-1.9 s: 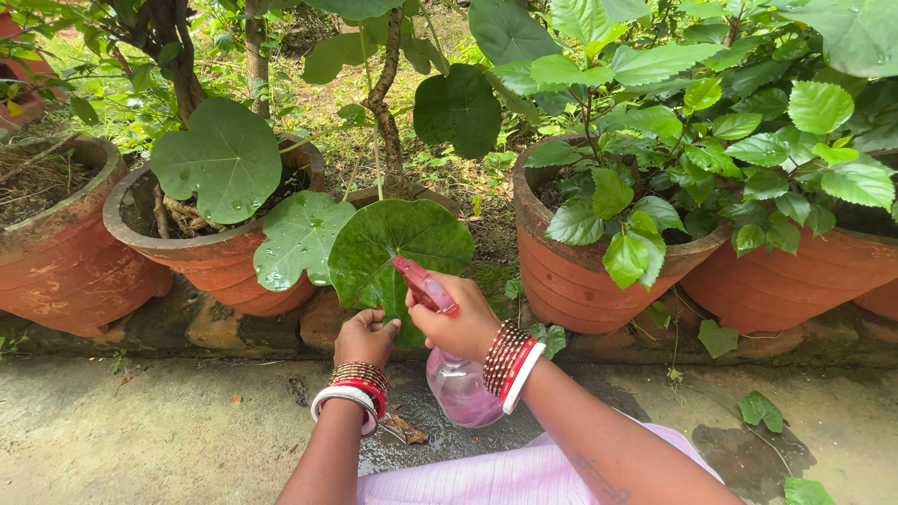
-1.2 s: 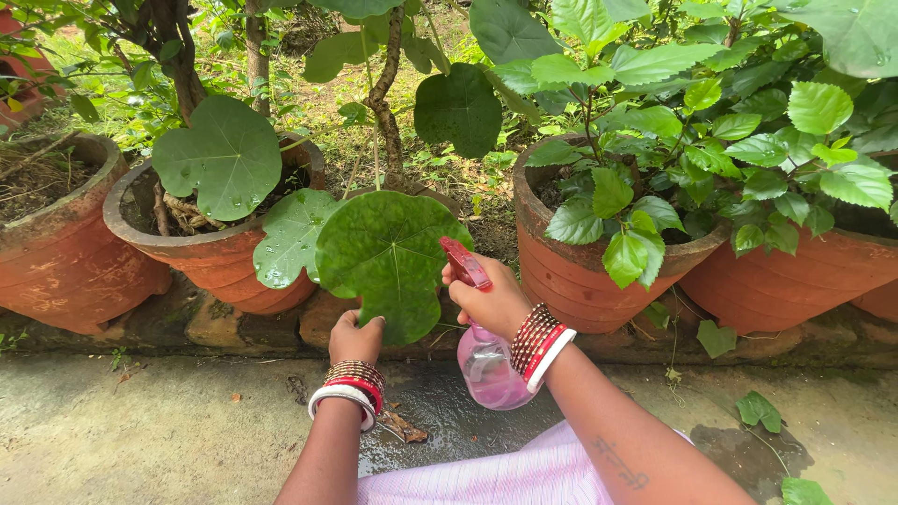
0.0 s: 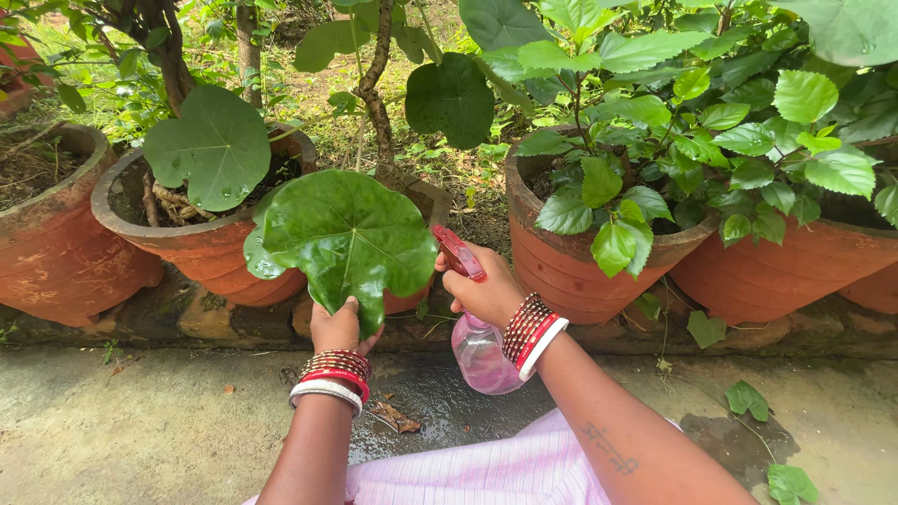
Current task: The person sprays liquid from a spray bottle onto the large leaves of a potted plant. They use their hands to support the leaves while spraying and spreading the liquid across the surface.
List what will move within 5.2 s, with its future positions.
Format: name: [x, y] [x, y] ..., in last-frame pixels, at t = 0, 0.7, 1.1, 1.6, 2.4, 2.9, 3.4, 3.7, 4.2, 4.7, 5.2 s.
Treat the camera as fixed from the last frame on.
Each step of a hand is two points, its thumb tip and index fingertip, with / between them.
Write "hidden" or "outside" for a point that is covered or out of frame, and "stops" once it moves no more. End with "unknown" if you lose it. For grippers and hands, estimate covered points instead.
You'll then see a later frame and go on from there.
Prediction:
large round glossy green leaf: [351, 241] [368, 243] [377, 243] [343, 235] [345, 228] [379, 235] [379, 241] [385, 239] [390, 252] [391, 250] [368, 239]
left hand: [354, 300]/[341, 288] [384, 308]/[371, 306] [398, 312]/[385, 307] [346, 307]/[317, 326] [319, 299]/[342, 308] [377, 306]/[362, 292] [368, 299]/[345, 295] [370, 287]/[367, 285] [392, 308]/[380, 309] [394, 309]/[388, 310] [368, 299]/[288, 267]
right hand: [446, 274]/[439, 265] [439, 287]/[430, 276] [425, 291]/[425, 291] [435, 289]/[429, 277] [437, 290]/[429, 279] [436, 293]/[428, 281] [436, 295]/[428, 283] [435, 296]/[429, 285] [438, 293]/[431, 284] [438, 283]/[436, 279] [442, 284]/[434, 271]

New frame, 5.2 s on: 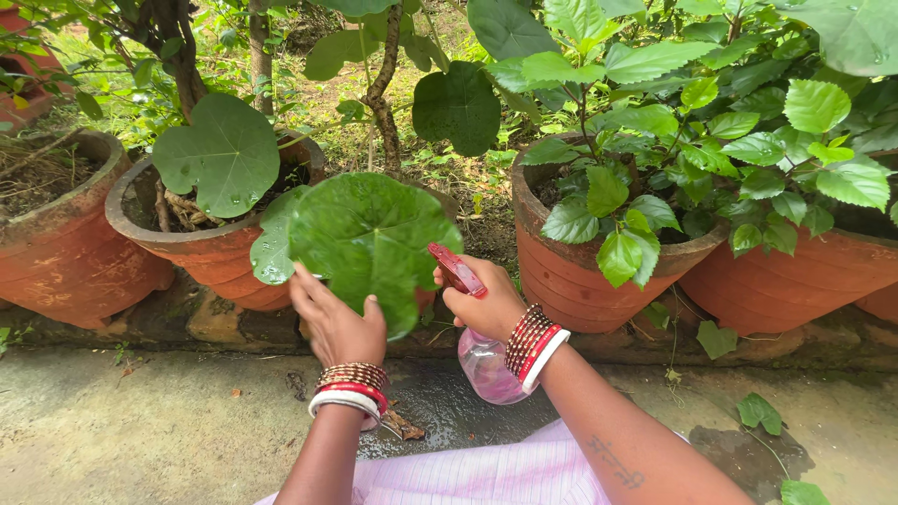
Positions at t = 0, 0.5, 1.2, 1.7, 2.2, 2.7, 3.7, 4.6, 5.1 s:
pink spray bottle with red trigger head: [484, 332] [487, 325] [482, 330] [471, 338] [452, 343] [461, 339] [482, 325] [481, 317] [432, 321]
large round glossy green leaf: [373, 244] [360, 240] [352, 242] [400, 252] [407, 248] [407, 243] [401, 249] [395, 245] [355, 239]
left hand: [372, 303]/[294, 271] [403, 281]/[358, 228] [333, 271]/[258, 253] [384, 295]/[358, 290] [395, 292]/[352, 277] [374, 285]/[370, 276] [369, 292]/[370, 291] [362, 283]/[348, 283] [446, 322]/[395, 252]
right hand: [445, 290]/[437, 277] [449, 288]/[441, 274] [442, 292]/[433, 279] [434, 304]/[424, 292] [408, 305]/[406, 302] [420, 304]/[415, 296] [447, 283]/[440, 271] [452, 279]/[447, 262] [392, 292]/[402, 259]

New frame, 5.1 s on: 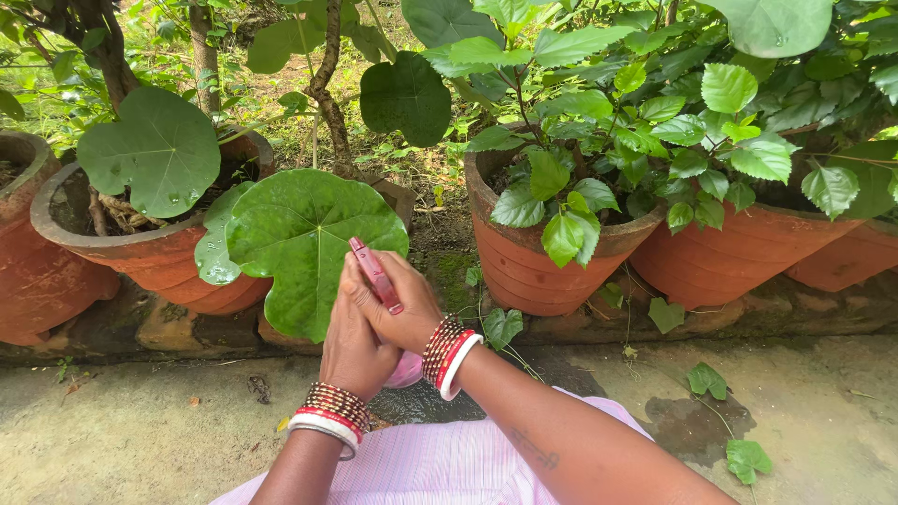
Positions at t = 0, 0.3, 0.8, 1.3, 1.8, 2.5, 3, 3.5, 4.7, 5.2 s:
pink spray bottle with red trigger head: [390, 317] [370, 333] [309, 335] [298, 317] [298, 321] [303, 330] [313, 326] [322, 321] [314, 336] [316, 333]
large round glossy green leaf: [317, 241] [317, 241] [317, 241] [317, 241] [317, 241] [322, 230] [319, 227] [318, 222] [320, 230] [333, 228]
left hand: [405, 317]/[348, 249] [392, 313]/[311, 259] [309, 288]/[260, 253] [306, 285]/[241, 260] [300, 290]/[233, 257] [325, 309]/[265, 254] [328, 299]/[270, 257] [360, 320]/[272, 251] [340, 323]/[269, 263] [343, 322]/[273, 262]
right hand: [347, 290]/[358, 256] [322, 324]/[334, 266] [339, 306]/[346, 289] [318, 336]/[316, 302] [335, 297]/[332, 285] [373, 257]/[372, 259] [351, 287]/[340, 304] [383, 266]/[322, 298] [388, 263]/[395, 268] [413, 246]/[405, 265]

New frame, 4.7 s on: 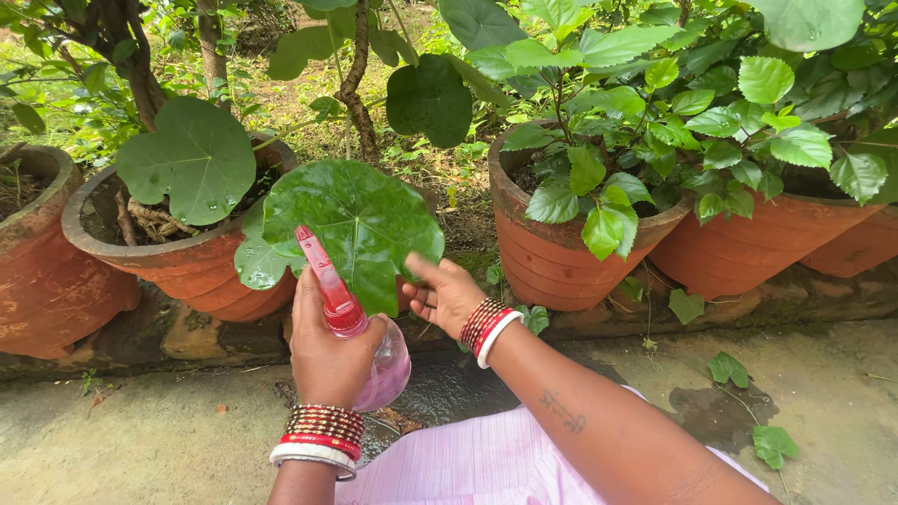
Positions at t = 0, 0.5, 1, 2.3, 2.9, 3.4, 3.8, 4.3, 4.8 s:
pink spray bottle with red trigger head: [356, 331] [357, 328] [373, 330] [398, 329] [397, 333] [385, 332] [374, 334] stops
large round glossy green leaf: [354, 227] [365, 226] [364, 229] [350, 239] [366, 236] [323, 245] [352, 236] [349, 242] [344, 242]
left hand: [381, 318]/[310, 260] [383, 317]/[313, 259] [398, 322]/[335, 259] [422, 324]/[371, 258] [416, 332]/[370, 266] [409, 330]/[360, 266] [398, 330]/[347, 267] stops
right hand: [417, 259]/[421, 264] [440, 242]/[431, 261] [437, 230]/[434, 234] [417, 259]/[413, 260] [436, 246]/[436, 247] [412, 269]/[407, 224] [397, 289]/[369, 262] [401, 291]/[376, 268] [399, 296]/[376, 274]

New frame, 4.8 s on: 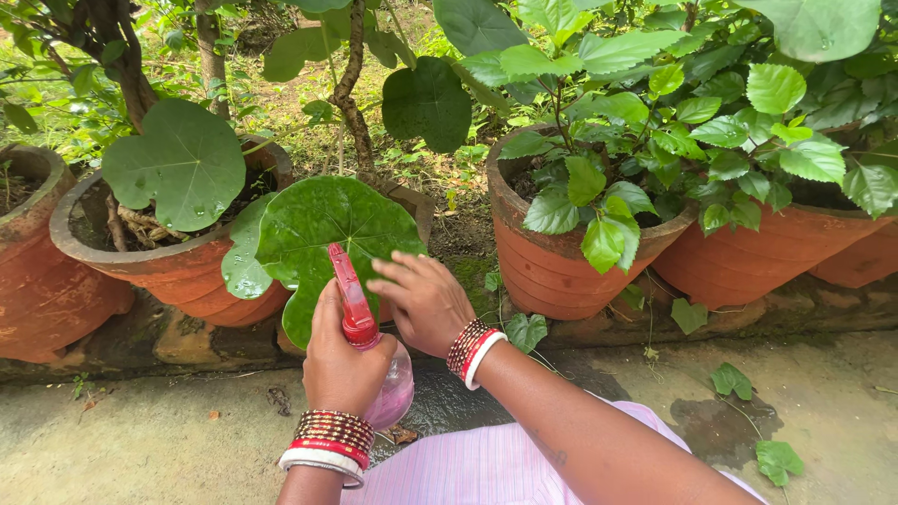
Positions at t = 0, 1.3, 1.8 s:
pink spray bottle with red trigger head: [368, 344] [373, 346] [395, 352]
large round glossy green leaf: [341, 251] [360, 249] [365, 249]
left hand: [390, 340]/[338, 277] [393, 341]/[340, 280] [413, 350]/[374, 287]
right hand: [397, 305]/[373, 283] [432, 278]/[429, 276] [440, 273]/[435, 270]

